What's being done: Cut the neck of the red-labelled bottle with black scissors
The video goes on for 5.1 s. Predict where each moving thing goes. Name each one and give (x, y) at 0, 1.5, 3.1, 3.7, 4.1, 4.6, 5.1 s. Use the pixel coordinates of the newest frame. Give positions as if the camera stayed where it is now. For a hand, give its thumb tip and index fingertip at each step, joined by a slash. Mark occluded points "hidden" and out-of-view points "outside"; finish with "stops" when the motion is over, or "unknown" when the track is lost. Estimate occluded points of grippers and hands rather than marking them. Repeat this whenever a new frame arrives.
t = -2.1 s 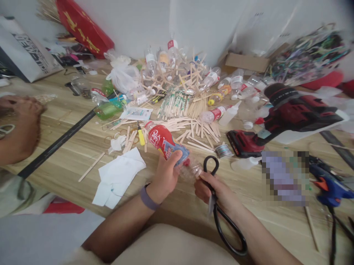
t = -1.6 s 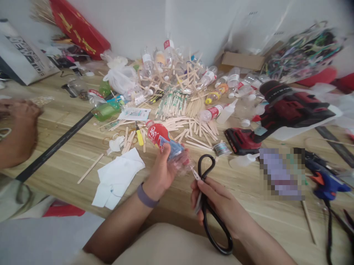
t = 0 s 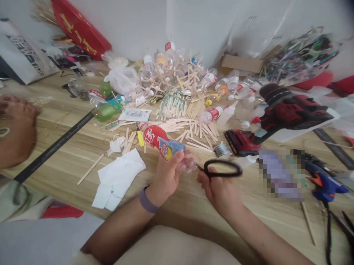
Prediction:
red-labelled plastic bottle: (165, 146) (168, 146) hidden (172, 142) (170, 143) (174, 139) (169, 145)
black scissors: (213, 174) (212, 195) (206, 179) (199, 179) (199, 178) (198, 170) (191, 172)
right hand: (196, 172)/(201, 182) (200, 170)/(197, 187) (194, 162)/(195, 181) (202, 171)/(198, 176) (187, 166)/(187, 188) (188, 171)/(194, 180) (183, 174)/(186, 189)

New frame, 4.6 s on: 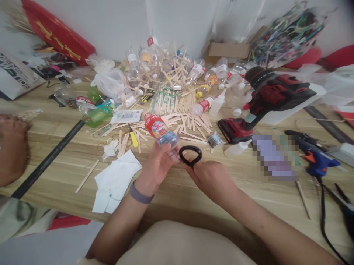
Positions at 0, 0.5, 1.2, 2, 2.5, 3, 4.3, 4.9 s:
red-labelled plastic bottle: (163, 135) (161, 142) (160, 141) (158, 141) (153, 139) (149, 136) (160, 143) (164, 146)
black scissors: (191, 163) (186, 166) (191, 178) (190, 164) (190, 159) (190, 170) (202, 156) (212, 154)
left hand: (171, 142)/(169, 138) (170, 141)/(169, 144) (167, 142)/(170, 142) (164, 138)/(168, 141) (162, 138)/(164, 139) (168, 141)/(162, 136) (158, 134)/(167, 141) (163, 137)/(168, 144)
right hand: (182, 165)/(189, 174) (178, 169)/(182, 183) (179, 169)/(182, 190) (187, 159)/(188, 162) (181, 161)/(184, 160) (179, 160)/(185, 174) (191, 156)/(191, 167) (197, 155)/(196, 166)

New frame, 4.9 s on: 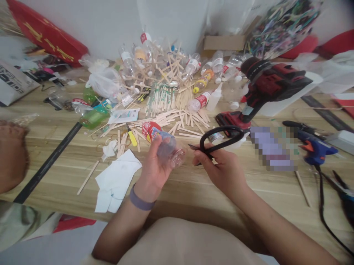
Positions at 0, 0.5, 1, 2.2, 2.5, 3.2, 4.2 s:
red-labelled plastic bottle: (162, 143) (162, 142) (161, 143) (158, 136) (157, 136) (159, 139) hidden
black scissors: (210, 148) (204, 165) (202, 162) (203, 157) (205, 155) (206, 147) (206, 164)
left hand: (160, 134)/(166, 140) (158, 132)/(170, 141) (165, 135)/(170, 141) (175, 135)/(170, 133) (176, 138)/(170, 133) (176, 139)/(172, 134) unknown
right hand: (196, 150)/(195, 161) (205, 155)/(196, 150) (205, 152)/(197, 150) (189, 146)/(191, 159) (193, 146)/(196, 160) (193, 147)/(197, 159) (192, 148)/(194, 160)

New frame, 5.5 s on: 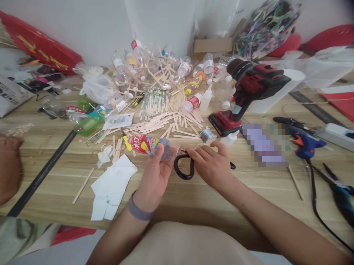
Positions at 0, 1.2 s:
left hand: (162, 143)/(164, 144) (149, 134)/(161, 144)

